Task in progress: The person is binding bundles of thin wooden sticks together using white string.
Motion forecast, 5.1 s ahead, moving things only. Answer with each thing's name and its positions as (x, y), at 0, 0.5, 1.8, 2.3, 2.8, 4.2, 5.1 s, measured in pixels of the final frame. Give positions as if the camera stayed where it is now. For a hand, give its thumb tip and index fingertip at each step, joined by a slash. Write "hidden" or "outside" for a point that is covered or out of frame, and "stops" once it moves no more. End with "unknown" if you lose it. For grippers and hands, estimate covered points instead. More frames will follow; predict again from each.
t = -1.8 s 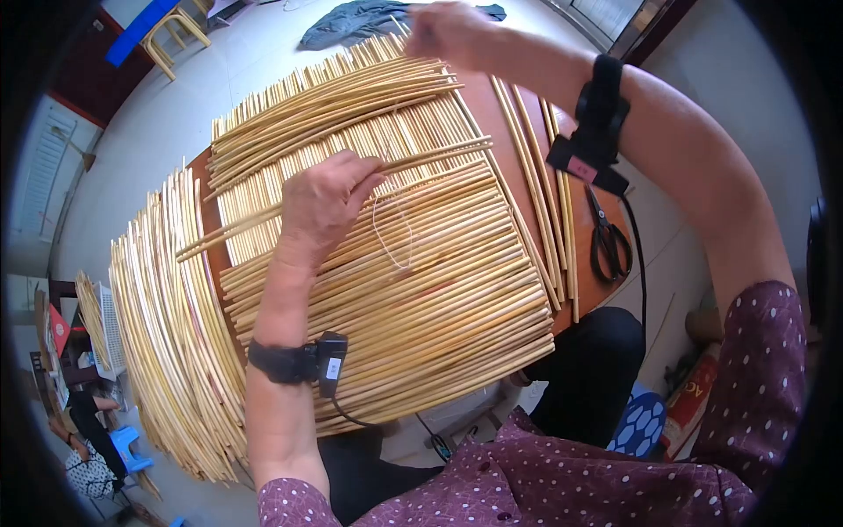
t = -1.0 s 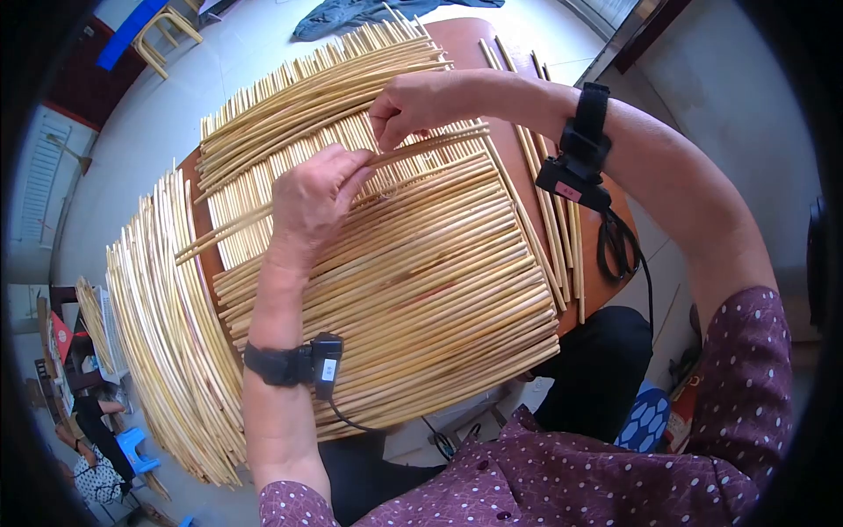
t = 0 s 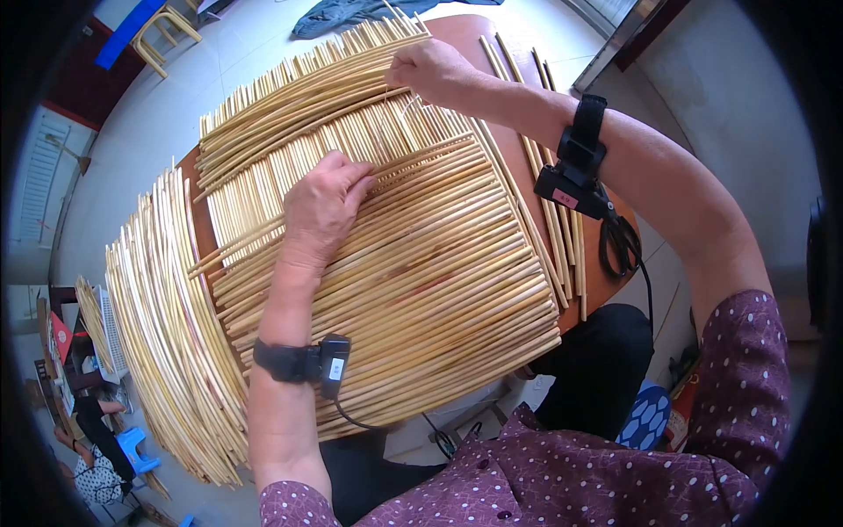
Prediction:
white string: (389, 138) (388, 133) (458, 263) (422, 240) stops
pair of thin wooden sticks: (331, 192) (341, 189) (351, 197) (351, 197) (351, 197) hidden hidden
left hand: (373, 180)/(369, 173) (371, 184)/(374, 166) (399, 225)/(393, 177) (402, 224)/(395, 173) (400, 223)/(398, 174) (388, 208)/(382, 176) (310, 138)/(306, 131)
right hand: (392, 82)/(402, 77) (401, 94)/(407, 93) (502, 353)/(498, 341) (514, 163)/(514, 163) (493, 171)/(490, 173) (401, 303)/(407, 307) (406, 295)/(416, 301)

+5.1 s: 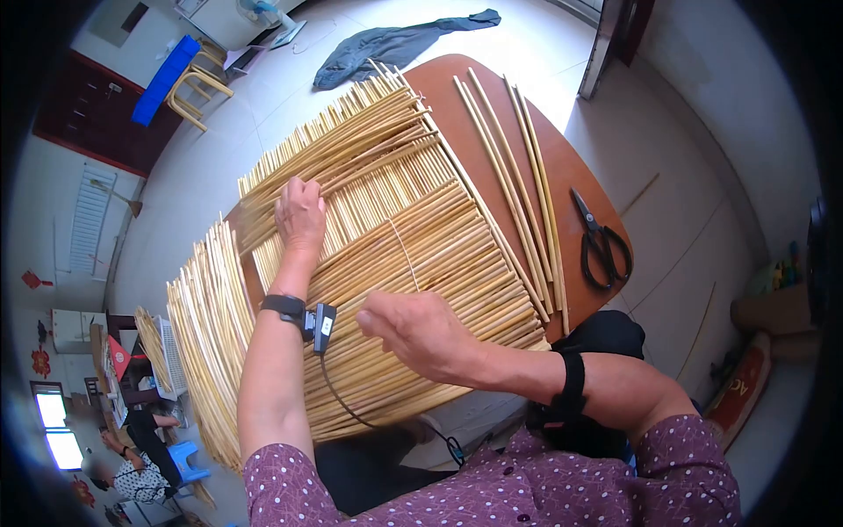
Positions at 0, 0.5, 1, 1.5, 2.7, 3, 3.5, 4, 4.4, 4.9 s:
pair of thin wooden sticks: (323, 188) (274, 213) (318, 433) (374, 479) (366, 472) (359, 459) (360, 460) (351, 461) (362, 454) (357, 438)
left hand: (320, 198)/(315, 193) (274, 211)/(271, 213) (314, 453)/(322, 449) (366, 507)/(379, 503) (319, 514)/(359, 499) outside/(343, 517) outside/(338, 525) outside/(326, 526) outside/(311, 514) outside/(278, 501)
right hand: (364, 316)/(378, 321) (371, 297)/(372, 312) (358, 361)/(353, 363) (380, 408)/(385, 408) (397, 306)/(401, 313) (408, 292)/(416, 292) (418, 282)/(422, 287) (420, 283)/(428, 287) (418, 301)/(435, 308) (418, 333)/(423, 339)

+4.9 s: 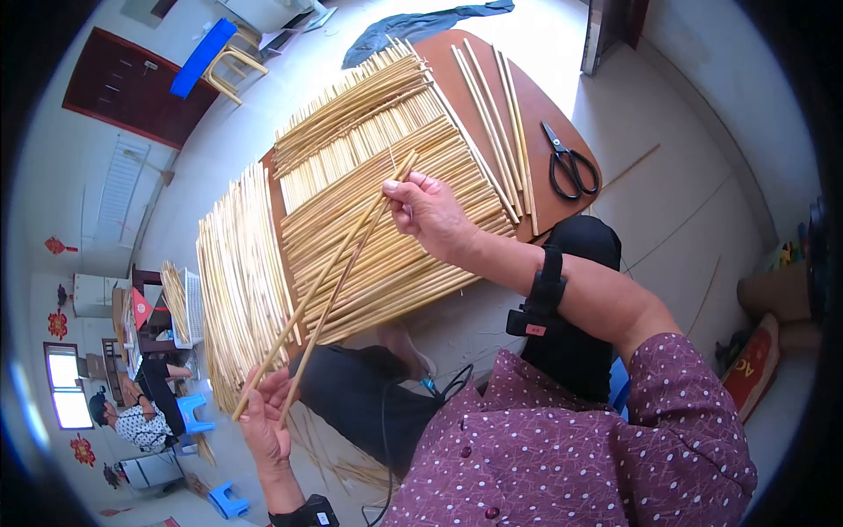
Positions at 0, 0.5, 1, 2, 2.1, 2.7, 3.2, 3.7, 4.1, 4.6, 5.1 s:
pair of thin wooden sticks: (332, 278) (320, 302) (325, 318) (333, 259) (319, 244) (315, 217) (314, 221) (340, 196) (342, 194) (338, 202) (313, 217)
left hand: (249, 390)/(255, 364) (177, 399)/(178, 380) (292, 252)/(303, 242) (362, 261)/(330, 219) (390, 285)/(370, 247) (292, 220)/(309, 212) (300, 216)/(312, 211) (299, 218)/(312, 214) (303, 221)/(313, 216) (304, 222)/(315, 218) (279, 235)/(286, 230)
right hand: (389, 185)/(394, 192) (383, 190)/(381, 203) (355, 239)/(359, 253) (376, 186)/(381, 199) (391, 162)/(394, 174) (409, 145)/(411, 157) (413, 142)/(412, 154) (405, 141)/(397, 151) (400, 140)/(389, 150) (397, 145)/(398, 159) (408, 144)/(414, 156)

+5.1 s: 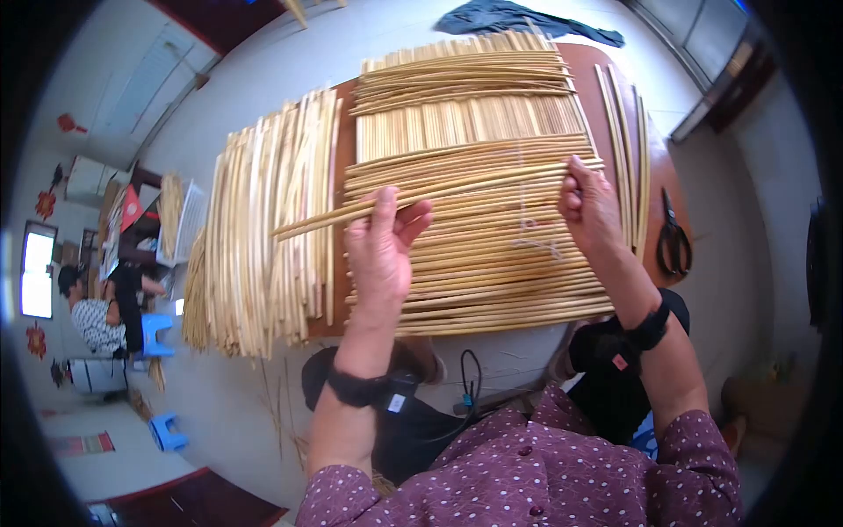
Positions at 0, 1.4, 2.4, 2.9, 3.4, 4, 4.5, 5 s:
pair of thin wooden sticks: (437, 190) (397, 213) (469, 192) (523, 211) (486, 231) (475, 245) (462, 194) (445, 200)
left hand: (387, 196)/(395, 192) (390, 212)/(395, 201) (409, 201)/(429, 193) (402, 229)/(411, 189) (446, 258)/(456, 251) (440, 275)/(450, 271) (496, 252)/(490, 215) (417, 195)/(432, 195)
right hand: (575, 157)/(575, 173) (570, 164)/(570, 178) (582, 162)/(572, 171) (573, 169)/(561, 176) (554, 179)/(539, 186) (552, 184)/(530, 188) (573, 168)/(571, 178) (567, 168)/(564, 176)

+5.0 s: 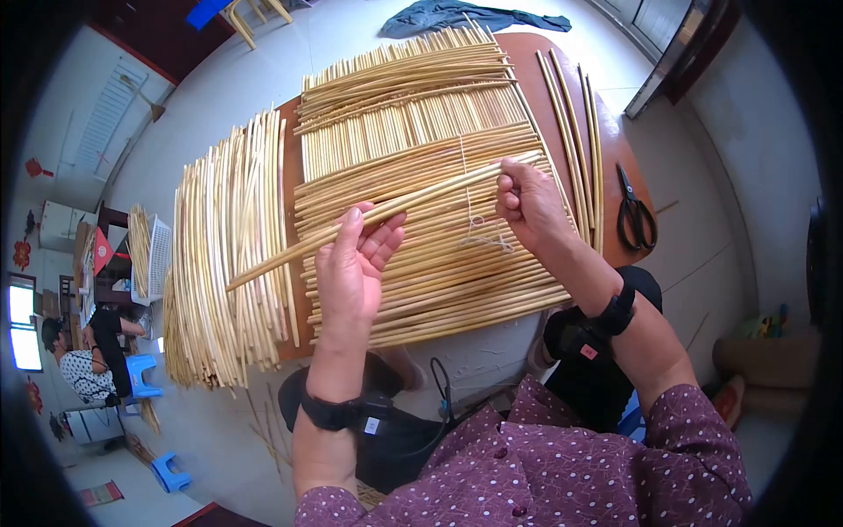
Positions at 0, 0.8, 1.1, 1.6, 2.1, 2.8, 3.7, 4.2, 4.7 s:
pair of thin wooden sticks: (383, 211) (374, 198) (368, 203) (370, 199) (405, 190) (418, 180) (329, 220) (411, 254) (428, 246)
left hand: (352, 211)/(369, 208) (306, 213)/(321, 205) (291, 221)/(304, 215) (296, 218)/(307, 212) (306, 217)/(315, 210) (303, 217)/(311, 208) (79, 323)/(83, 283) (404, 245)/(406, 235) (423, 249)/(431, 251)
right hand: (507, 159)/(505, 168) (518, 150)/(510, 158) (514, 153)/(506, 161) (517, 150)/(509, 157) (515, 148)/(506, 159) (517, 147)/(505, 155) (521, 145)/(499, 154) (482, 194)/(453, 204) (471, 202)/(446, 216)

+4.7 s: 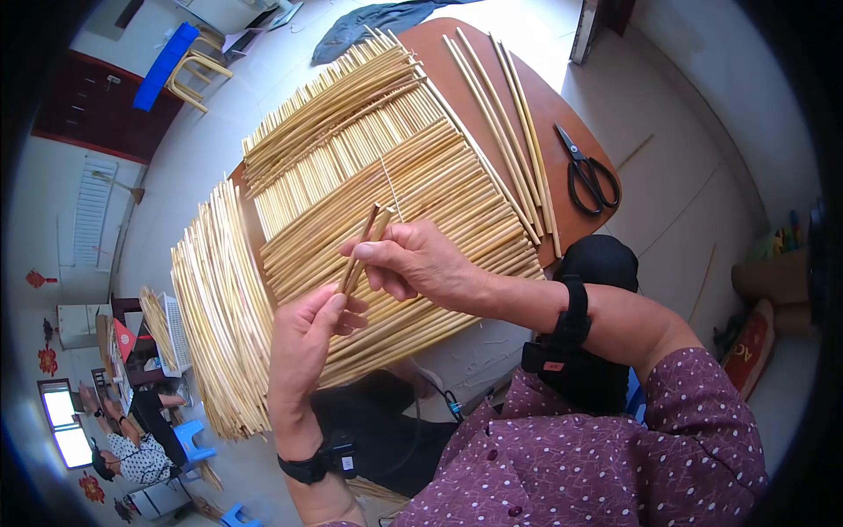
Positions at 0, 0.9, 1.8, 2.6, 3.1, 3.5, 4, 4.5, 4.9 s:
pair of thin wooden sticks: (342, 292) (314, 252) (329, 258) (327, 263) (304, 272) (302, 276) (314, 263) stops
left hand: (340, 295)/(355, 291) (354, 278)/(358, 255) (298, 279)/(306, 271) (299, 280)/(304, 272) (266, 297)/(277, 286) (266, 300)/(272, 290) (267, 295)/(272, 286) stops
right hand: (362, 244)/(353, 259) (414, 169)/(404, 178) (400, 178)/(386, 192) (405, 176)/(403, 191) (416, 165)/(420, 179) (411, 170)/(414, 183) stops

